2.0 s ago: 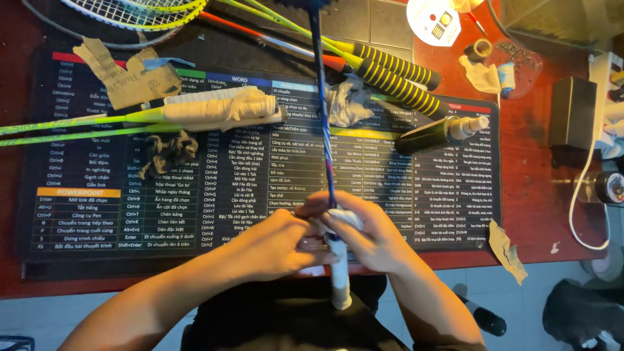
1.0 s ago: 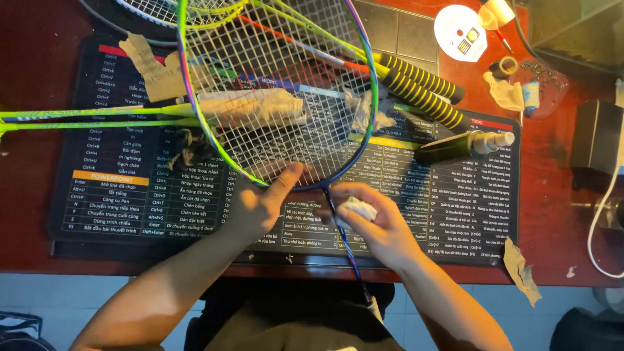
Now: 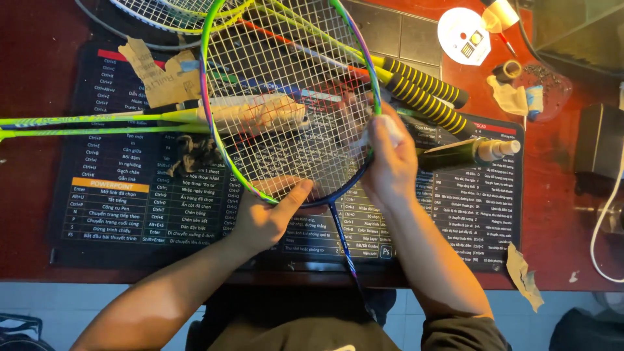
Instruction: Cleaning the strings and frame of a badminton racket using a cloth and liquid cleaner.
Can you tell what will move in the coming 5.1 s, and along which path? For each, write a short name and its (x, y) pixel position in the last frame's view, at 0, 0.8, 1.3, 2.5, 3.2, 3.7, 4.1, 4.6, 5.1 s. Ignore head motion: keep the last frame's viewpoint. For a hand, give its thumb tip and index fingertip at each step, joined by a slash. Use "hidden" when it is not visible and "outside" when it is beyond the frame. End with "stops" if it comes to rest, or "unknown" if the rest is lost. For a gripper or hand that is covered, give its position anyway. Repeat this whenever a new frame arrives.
multicolored racket with blue shaft and white grip: (331, 202) (318, 196) (261, 157) outside outside (32, 124) stops
white wiping tissue: (388, 130) (341, 199) (341, 269) (284, 101) (280, 102) (359, 86) (372, 74) (357, 57) (329, 158)
neon yellow and white racket with striped grip: (297, 20) (297, 20) (297, 20) (297, 20) (297, 20) (297, 20) (276, 6) (298, 7) (241, 45)
left hand: (305, 188)/(312, 189) (297, 183)/(306, 181) (203, 145)/(214, 130) outside (61, 120)/(49, 104) (115, 124)/(103, 123) (302, 166)/(298, 157) (303, 168)/(303, 162) (268, 70)/(277, 28)
right hand: (379, 122)/(368, 99) (332, 202)/(326, 207) (339, 268)/(319, 256) (288, 96)/(285, 67) (280, 101)/(275, 72) (351, 77)/(357, 58) (368, 76)/(370, 57) (358, 60)/(359, 48) (304, 139)/(289, 136)

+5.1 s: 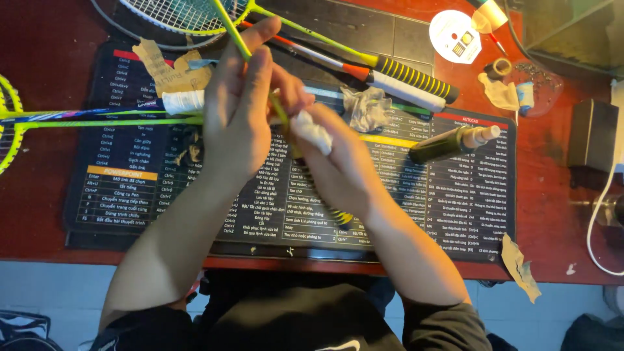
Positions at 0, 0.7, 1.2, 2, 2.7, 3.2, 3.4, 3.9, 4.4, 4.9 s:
white wiping tissue: (311, 132) (389, 179) (387, 172) (387, 172) (387, 172) (396, 184) (422, 186) (424, 172) stops
neon yellow and white racket with striped grip: (229, 24) (285, 137) (253, 189) (267, 200) stops
dark green spray bottle: (452, 143) (452, 143) (452, 143) (452, 143) (442, 168) (438, 173) (458, 170) (394, 174) (366, 182) (369, 185)
dark stained crumpled rag: (193, 148) (193, 148) (193, 148) (193, 148) (266, 156) (324, 172) (322, 175) (348, 165) (341, 155) (338, 158)
left hand: (261, 57)/(271, 21) (202, 205)/(208, 180) (173, 227)/(180, 206) (189, 226)/(192, 204) (246, 167)/(242, 164) (307, 183)/(305, 180) (307, 183)/(306, 180) (332, 169)/(341, 162) (331, 185)/(336, 156) (331, 186)/(333, 157)
right hand: (297, 126)/(284, 124) (375, 195)/(390, 159) (392, 199)/(406, 156) (470, 176)/(477, 179) (427, 186)/(442, 158) (424, 196)/(434, 171) (442, 192)/(454, 165) (377, 201)/(388, 146) (351, 207)/(351, 155) (353, 199)/(356, 160)

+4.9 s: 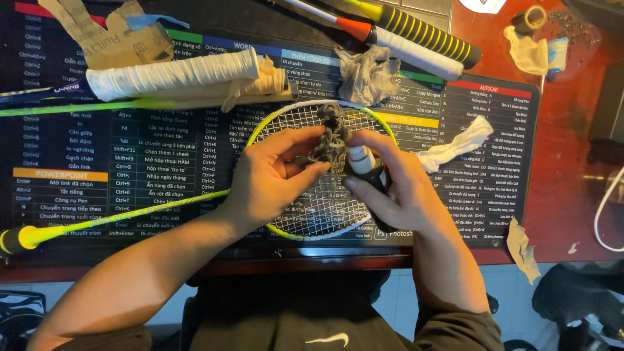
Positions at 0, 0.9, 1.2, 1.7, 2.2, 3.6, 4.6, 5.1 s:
dark green spray bottle: (369, 175) (474, 112) (464, 122) stops
dark stained crumpled rag: (331, 138) (317, 133) (313, 121) (336, 148) (311, 136) (303, 147) (298, 154) (300, 182)
left hand: (322, 171)/(323, 132) (308, 157)/(312, 137) (301, 148)/(305, 129) (305, 165)/(310, 144) (290, 193)/(287, 115) stops
right hand: (348, 187)/(353, 140) (466, 106)/(521, 78) (447, 115)/(515, 99) (342, 157)/(346, 134) (316, 164)/(305, 148) (319, 168)/(300, 145) (312, 166)/(299, 149) (316, 188)/(303, 171)

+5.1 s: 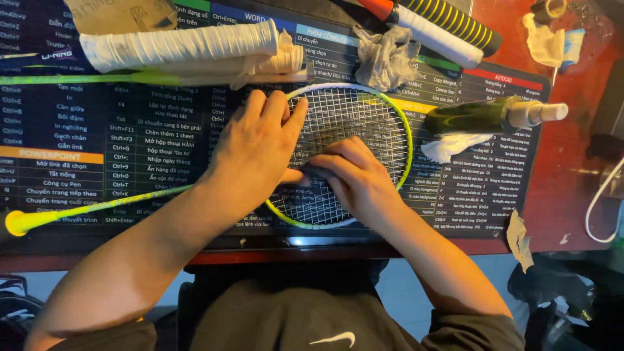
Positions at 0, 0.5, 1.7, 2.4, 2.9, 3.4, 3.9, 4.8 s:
dark stained crumpled rag: (312, 172) (308, 118) (300, 166) (296, 106) (296, 187) (291, 125) (292, 187) (283, 134)
left hand: (298, 181)/(300, 101) (274, 166)/(289, 96) (277, 157)/(283, 94) (277, 154)/(289, 92) (281, 155)/(286, 94) (280, 155)/(289, 95) (281, 155)/(285, 93) (275, 149)/(289, 93)
right hand: (327, 178)/(316, 161) (318, 138)/(304, 113) (316, 187)/(299, 169) (304, 128)/(291, 107) (315, 212)/(296, 196) (305, 138)/(287, 118) (304, 209)/(294, 196) (299, 152)/(284, 131)

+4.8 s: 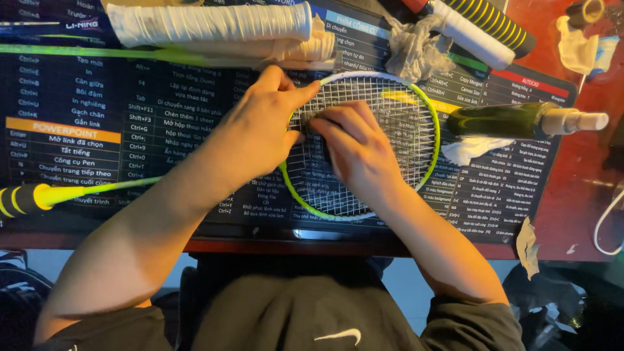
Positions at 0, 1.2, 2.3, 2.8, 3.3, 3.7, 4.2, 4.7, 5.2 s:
dark stained crumpled rag: (311, 123) (310, 184) (309, 158) (305, 170) (302, 161) (308, 194) (309, 128) (316, 199) (321, 118)
right hand: (325, 142)/(314, 119) (333, 215)/(314, 190) (329, 181)/(312, 159) (317, 179)/(305, 161) (318, 181)/(303, 158) (329, 223)/(310, 191) (323, 140)/(311, 121) (333, 219)/(316, 196) (329, 129)/(320, 113)

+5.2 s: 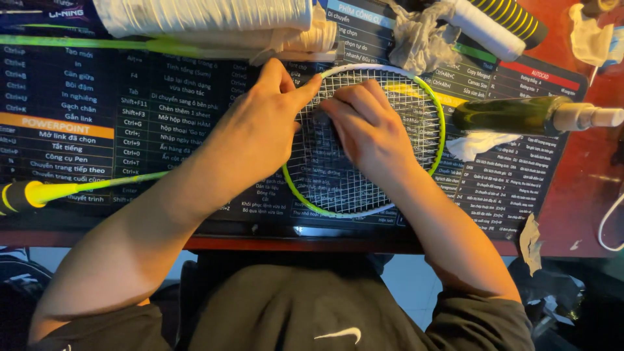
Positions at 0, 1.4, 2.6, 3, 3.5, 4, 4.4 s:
dark stained crumpled rag: (322, 109) (323, 164) (329, 180) (333, 159) (335, 133) (337, 174) (351, 125)
left hand: (296, 124)/(318, 80) (295, 125)/(318, 78) (294, 121)/(317, 72) (299, 127)/(318, 76) (295, 119)/(316, 71) (297, 127)/(320, 84) (324, 188)/(334, 87)
right hand: (331, 121)/(321, 104) (341, 190)/(324, 167) (346, 201)/(331, 179) (347, 174)/(335, 155) (347, 146)/(337, 130) (351, 193)/(342, 175) (358, 136)/(357, 123)

